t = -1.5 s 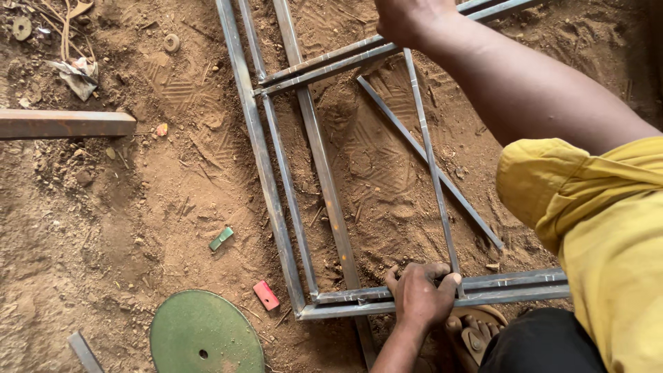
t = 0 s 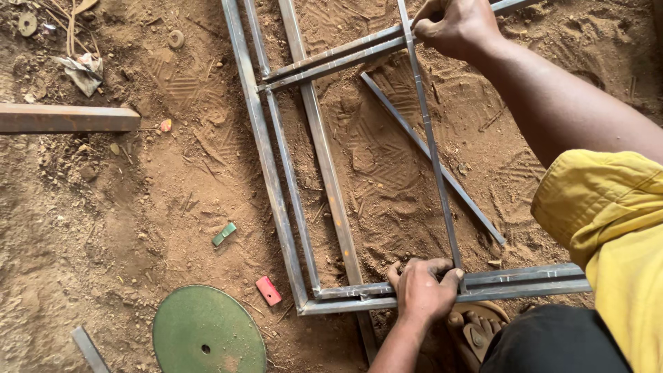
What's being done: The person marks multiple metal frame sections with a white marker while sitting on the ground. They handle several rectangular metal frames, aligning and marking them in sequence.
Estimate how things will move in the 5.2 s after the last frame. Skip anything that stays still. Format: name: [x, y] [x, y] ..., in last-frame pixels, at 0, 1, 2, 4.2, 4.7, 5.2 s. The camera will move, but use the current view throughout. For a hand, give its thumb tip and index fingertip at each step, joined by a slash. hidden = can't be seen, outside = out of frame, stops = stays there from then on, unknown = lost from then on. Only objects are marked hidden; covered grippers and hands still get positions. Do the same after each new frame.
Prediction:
long thin metal bar with white marks: [428, 126] [428, 128] [426, 98] [515, 226] [511, 219] [480, 120]
left hand: [459, 272]/[453, 272] [459, 272]/[453, 271] [465, 268]/[457, 264] [521, 265]/[517, 262] [521, 262]/[515, 258] [512, 264]/[500, 255]
right hand: [418, 28]/[417, 27] [415, 11]/[416, 13] [393, 12]/[406, 6] unknown

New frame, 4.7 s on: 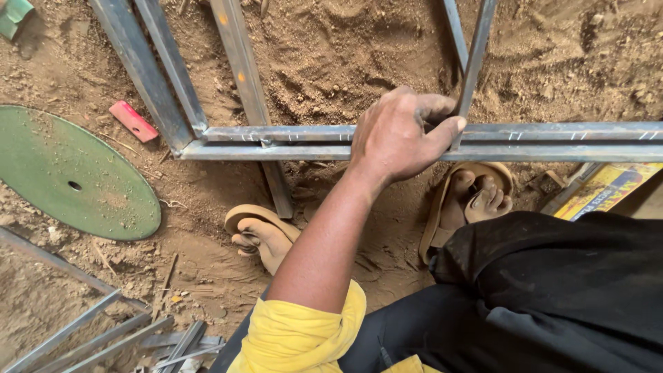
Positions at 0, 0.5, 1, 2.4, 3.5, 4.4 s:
long thin metal bar with white marks: [477, 57] outside outside outside outside outside
left hand: [463, 122]/[457, 115] [450, 121]/[441, 108] [451, 111]/[438, 103] [448, 118]/[437, 108] [442, 118]/[432, 108] [440, 119]/[427, 108]

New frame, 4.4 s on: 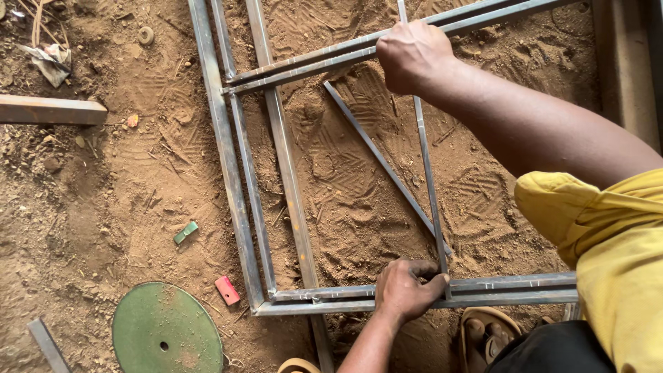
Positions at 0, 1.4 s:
long thin metal bar with white marks: [424, 143] [416, 128]
right hand: [404, 47]/[411, 55] outside/[422, 6]

